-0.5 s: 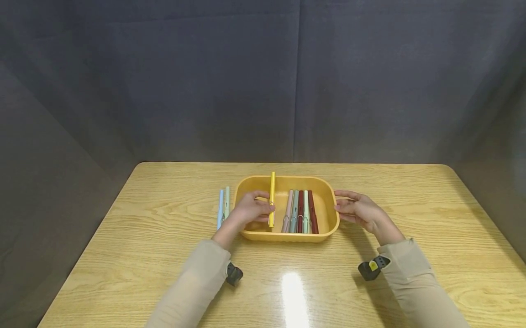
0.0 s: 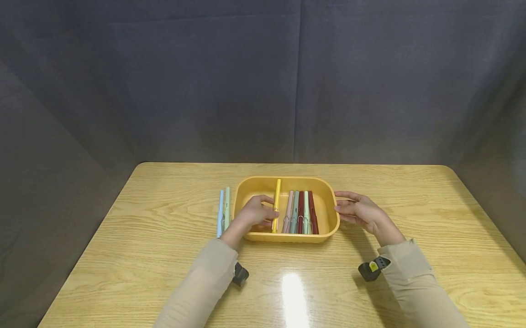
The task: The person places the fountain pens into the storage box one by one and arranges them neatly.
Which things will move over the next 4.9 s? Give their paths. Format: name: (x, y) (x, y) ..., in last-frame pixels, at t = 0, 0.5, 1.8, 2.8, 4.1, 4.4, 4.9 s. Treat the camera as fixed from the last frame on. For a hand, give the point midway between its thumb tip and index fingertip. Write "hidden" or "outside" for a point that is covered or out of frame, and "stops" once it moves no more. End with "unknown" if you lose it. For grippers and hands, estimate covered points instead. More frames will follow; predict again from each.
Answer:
left hand: (278, 206) (279, 209) (281, 214) (272, 201) (227, 186) (221, 191) (219, 200)

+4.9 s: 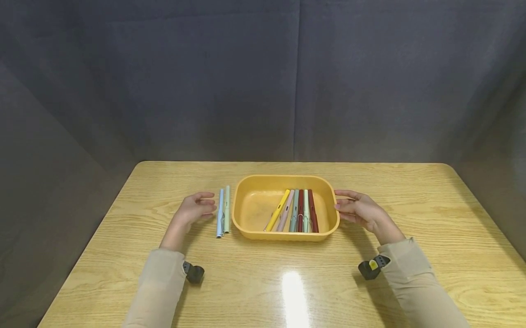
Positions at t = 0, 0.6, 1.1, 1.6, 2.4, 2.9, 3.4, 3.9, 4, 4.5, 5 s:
light blue fountain pen: (220, 213) (220, 213) (220, 213) (219, 212) (214, 205) (211, 193) (216, 186) (235, 186) (240, 185) (259, 192) (267, 200)
left hand: (219, 199) (223, 205) (225, 208) (224, 209) (217, 201) (214, 191) (219, 187) (239, 185) (243, 186) (261, 191) (269, 198)

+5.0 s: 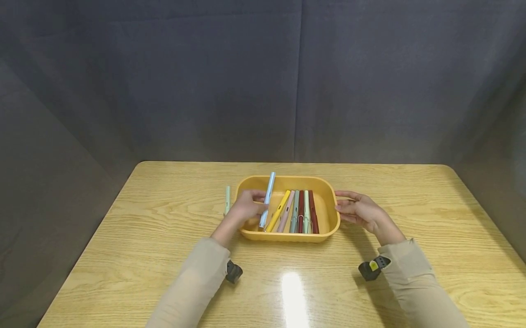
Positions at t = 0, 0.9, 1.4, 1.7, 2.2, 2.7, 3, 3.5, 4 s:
light blue fountain pen: (267, 200) (270, 206) (272, 209) stops
left hand: (269, 199) (270, 206) (272, 210) (273, 210) (275, 211) (274, 213) (274, 211) (273, 201) (258, 184)

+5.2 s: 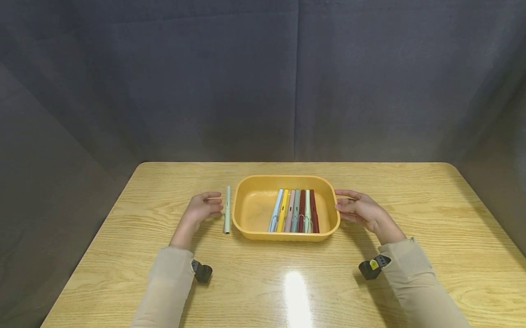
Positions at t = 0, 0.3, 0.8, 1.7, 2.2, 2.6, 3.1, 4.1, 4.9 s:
pale green fountain pen: (228, 210) (228, 210) (228, 210) (227, 209) (220, 202) (216, 192) (215, 187) (238, 186) (251, 188)
left hand: (225, 198) (226, 201) (230, 204) (230, 206) (223, 199) (220, 192) (219, 187) (241, 185) (253, 187)

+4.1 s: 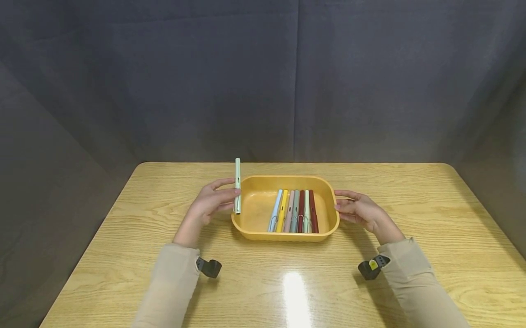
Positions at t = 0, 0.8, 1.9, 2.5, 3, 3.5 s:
pale green fountain pen: (238, 186) (250, 189) (258, 192) (266, 197) (267, 201) (268, 203)
left hand: (240, 185) (253, 187) (259, 191) (267, 196) (269, 199) (269, 202)

